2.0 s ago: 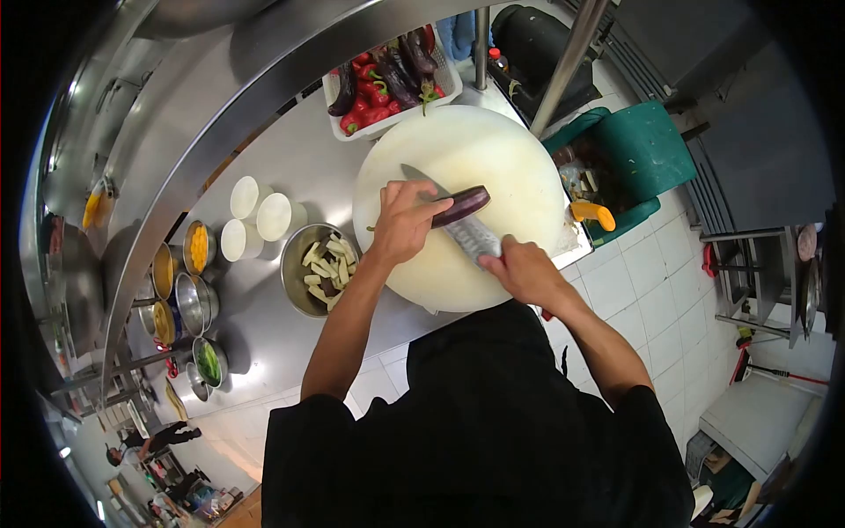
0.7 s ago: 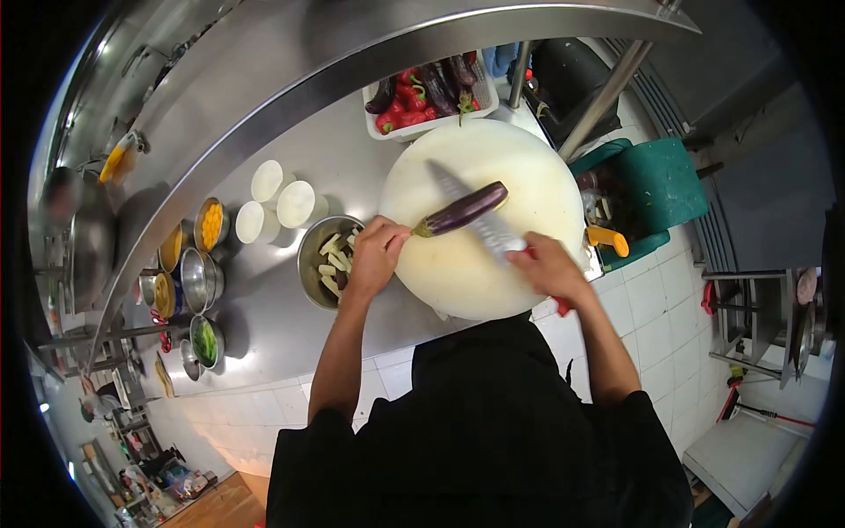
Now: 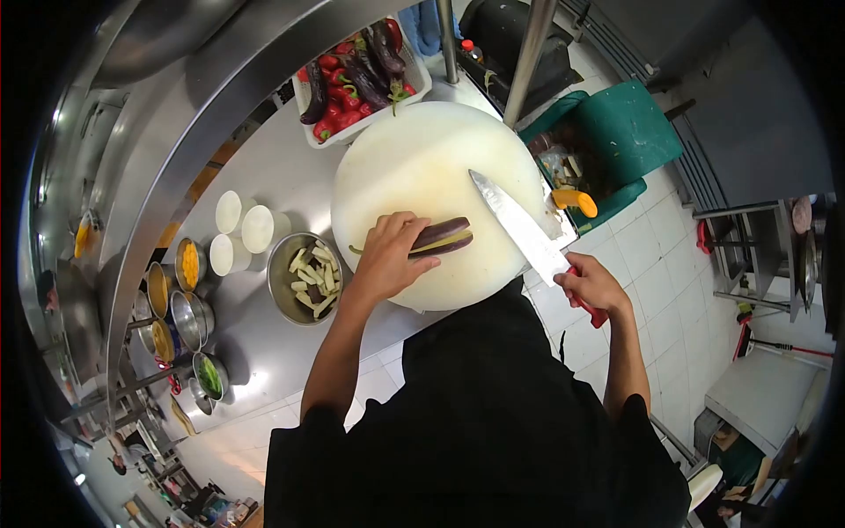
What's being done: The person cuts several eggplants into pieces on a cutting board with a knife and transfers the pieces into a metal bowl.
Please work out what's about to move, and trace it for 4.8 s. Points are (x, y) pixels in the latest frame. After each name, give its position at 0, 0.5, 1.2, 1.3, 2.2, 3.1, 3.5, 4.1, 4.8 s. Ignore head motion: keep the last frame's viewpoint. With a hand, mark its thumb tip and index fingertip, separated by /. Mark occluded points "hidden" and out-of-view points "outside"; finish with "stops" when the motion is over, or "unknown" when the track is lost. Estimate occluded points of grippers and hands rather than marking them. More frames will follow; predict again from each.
chef's knife with red handle: (531, 242) (520, 242) (491, 225) (498, 231) (453, 230) (409, 238) (398, 240) (507, 180) (433, 228)
straight purple eggplant: (425, 238) (429, 262) (419, 223) (419, 223) (410, 216) (394, 214) (395, 211) (387, 214) (389, 201)
left hand: (428, 258)/(427, 225) (431, 277)/(432, 246) (422, 235)/(421, 209) (423, 235)/(422, 208) (401, 223)/(410, 209) (364, 254)/(359, 242) (358, 252)/(357, 244) (372, 252)/(353, 234) (385, 232)/(393, 213)
right hand: (558, 277)/(565, 282) (549, 274)/(563, 280) (515, 254)/(534, 261) (520, 258)/(539, 266) (466, 255)/(488, 253) (425, 257)/(448, 247) (413, 261)/(436, 250) (526, 239)/(523, 219) (487, 277)/(487, 265)

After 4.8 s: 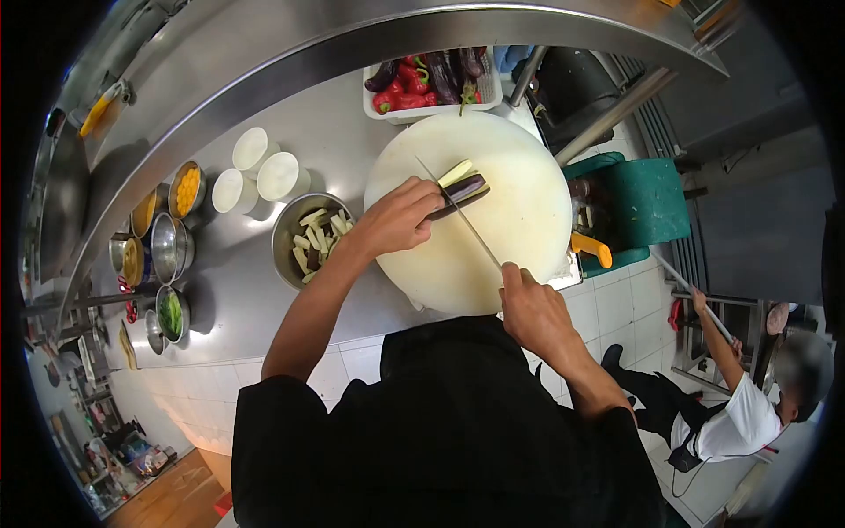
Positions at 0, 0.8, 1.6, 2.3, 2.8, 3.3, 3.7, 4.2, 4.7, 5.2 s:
chef's knife with red handle: (475, 234) (467, 207) (438, 254) (434, 230) (643, 269) (561, 296) (539, 290) (495, 269) (478, 232) (537, 274)
straight purple eggplant: (446, 194) (453, 197) (442, 197) (449, 194) (458, 192) (459, 189) (464, 174) (450, 231) (321, 240) hidden
left hand: (424, 222)/(440, 207) (407, 216)/(418, 201) (398, 235)/(403, 226) (398, 237)/(401, 228) (516, 266)/(517, 255) (432, 212)/(431, 173) (451, 155)/(438, 126) (465, 245)/(450, 197) (320, 219)/(303, 204) (388, 83)/(369, 78)
right hand: (512, 294)/(516, 283) (491, 246)/(502, 241) (485, 312)/(486, 304) (472, 275)/(473, 264) (628, 319)/(631, 324) (577, 339)/(576, 349) (563, 321)/(568, 330) (518, 286)/(532, 294) (517, 265)/(522, 251) (548, 333)/(550, 306)

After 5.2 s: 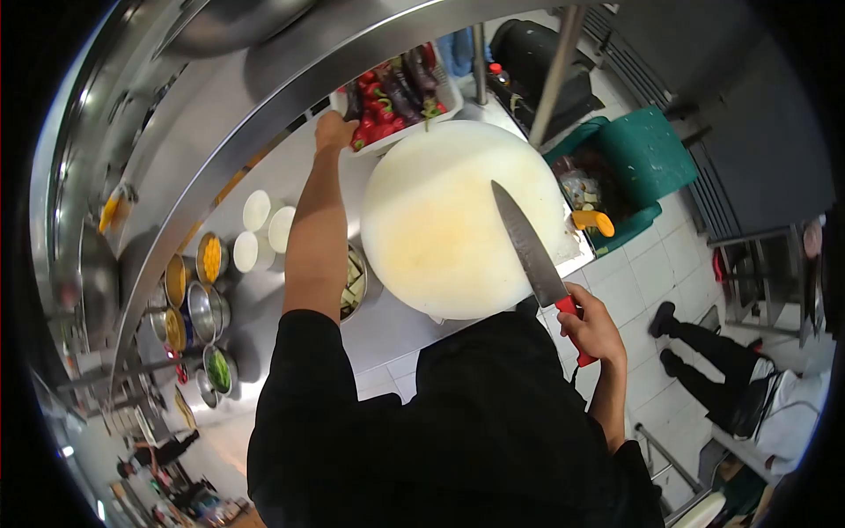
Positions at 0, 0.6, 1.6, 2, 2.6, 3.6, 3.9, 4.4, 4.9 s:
chef's knife with red handle: (536, 261) (544, 253) (490, 223) (558, 211) (599, 238) (540, 235) (557, 271) (536, 251) (512, 243)
curved purple eggplant: (353, 103) (419, 228) (443, 243) (448, 230) (440, 216) (489, 229) (494, 227) (490, 228) (485, 229)
left hand: (357, 121)/(341, 121) (447, 196)/(448, 186) (451, 226)/(467, 213) (446, 253)/(444, 219) (594, 187)/(608, 185) (484, 240)/(491, 223) (485, 237)/(495, 223) (468, 237)/(494, 223) (465, 236)/(492, 225)
right hand: (561, 318)/(558, 290) (563, 303)/(560, 283) (509, 284)/(515, 268) (590, 281)/(588, 253) (614, 290)/(617, 272) (566, 259)/(573, 280) (579, 300)/(587, 315) (557, 273)/(568, 288) (532, 259)/(547, 269)

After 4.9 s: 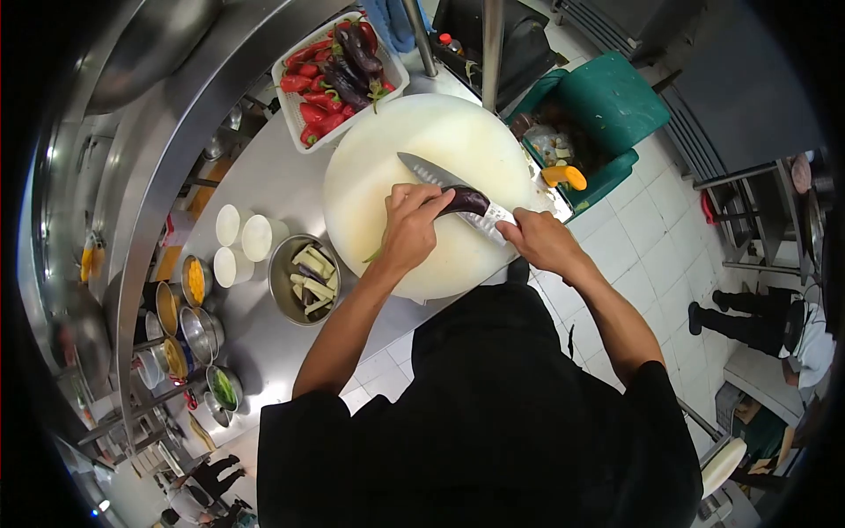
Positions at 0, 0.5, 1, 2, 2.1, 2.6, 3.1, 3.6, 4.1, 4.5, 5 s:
chef's knife with red handle: (478, 211) (458, 210) (447, 214) (417, 234) (408, 237) (539, 230) (500, 213) (445, 223) (410, 188) (427, 227) (429, 235)
curved purple eggplant: (442, 202) (437, 205) (427, 204) (423, 206) (422, 206) (414, 199) (403, 199) (391, 200) (390, 202) (372, 220) (372, 218)
left hand: (427, 212)/(453, 196) (396, 241)/(401, 228) (397, 247)/(393, 236) (382, 257)/(381, 250) (382, 257)/(382, 250) (391, 237)/(377, 217) (406, 225)/(387, 202) (402, 220)/(406, 207) (398, 221)/(401, 210) (384, 252)/(386, 239) (383, 248)/(384, 234)
right hand: (501, 225)/(521, 232) (486, 218)/(510, 230) (472, 221)/(499, 225) (438, 246)/(465, 244) (431, 251)/(457, 246) (573, 260)/(585, 264) (536, 267)/(535, 248) (501, 282)/(499, 270) (459, 228)/(458, 216) (493, 266)/(489, 256) (493, 270)/(486, 257)

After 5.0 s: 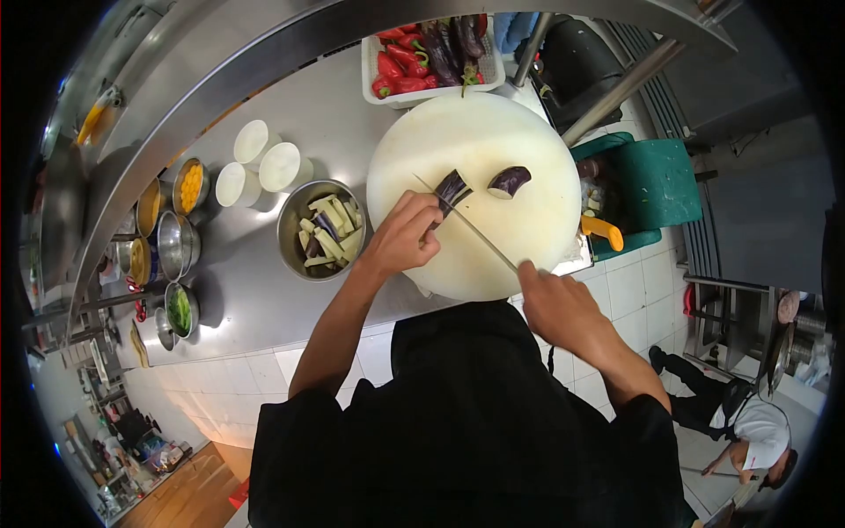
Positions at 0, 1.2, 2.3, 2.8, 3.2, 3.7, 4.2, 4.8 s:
chef's knife with red handle: (483, 239) (436, 237) (594, 276) (601, 260) (649, 268) (655, 261) (644, 267) (541, 275)
curved purple eggplant: (441, 201) (424, 206) hidden hidden hidden hidden hidden hidden
curved eggplant end piece: (510, 181) (510, 181) (510, 181) (510, 181) (510, 181) (510, 181) (525, 152) (501, 135)
left hand: (426, 231)/(436, 219) (411, 242)/(413, 237) (425, 187)/(424, 162) (487, 282)/(495, 265) (490, 308)/(491, 253) (529, 299)/(541, 257) (520, 165)/(531, 133) (419, 199)/(414, 171)
right hand: (532, 295)/(530, 280) (490, 277)/(489, 266) (608, 343)/(613, 337) (626, 321)/(632, 311) (658, 324)/(663, 318) (663, 324)/(669, 319) (650, 328)/(657, 324) (572, 337)/(579, 324)

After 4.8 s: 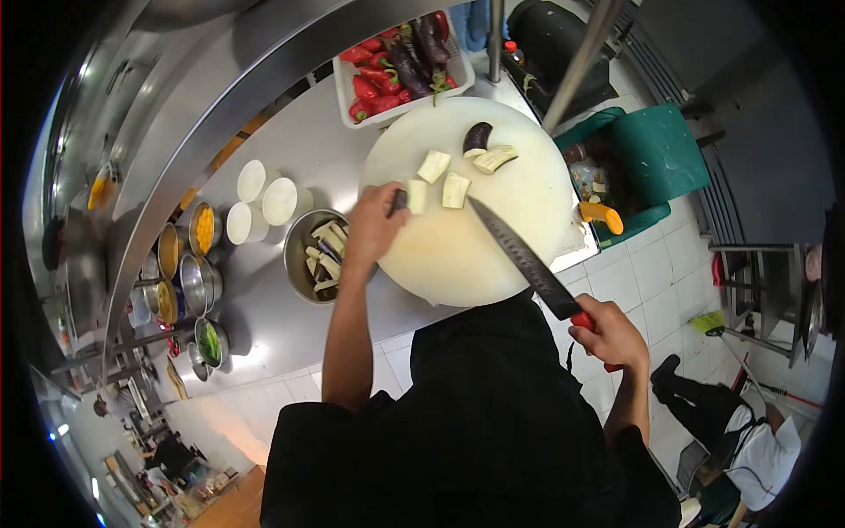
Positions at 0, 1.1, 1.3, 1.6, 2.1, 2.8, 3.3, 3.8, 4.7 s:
chef's knife with red handle: (536, 272) (462, 277) (464, 276) (451, 248) (475, 271) (465, 270) (455, 263) (454, 294) (465, 274)
purple-skinned eggplant chunk: (397, 201) (410, 247) (410, 246) (408, 249) hidden hidden hidden hidden hidden
pale eggplant chunk: (433, 166) (433, 166) (433, 166) (433, 166) (435, 168) (433, 251) (431, 248) hidden hidden
narrow pale eggplant chunk: (417, 197) (417, 197) (417, 197) (417, 197) (417, 197) (417, 197) (417, 197) (441, 183) (421, 250)
left hand: (406, 215)/(398, 188) (407, 260)/(412, 254) (407, 261)/(410, 255) (404, 262)/(406, 255) (429, 171)/(437, 150) (421, 264)/(424, 258) (422, 259)/(424, 255) (444, 188)/(449, 162) (423, 268)/(427, 256)
right hand: (576, 332)/(582, 318) (526, 327)/(524, 317) (519, 317)/(517, 307) (509, 286)/(509, 277) (529, 313)/(528, 301) (527, 313)/(526, 306) (509, 305)/(508, 294) (518, 328)/(517, 314) (526, 317)/(526, 308)

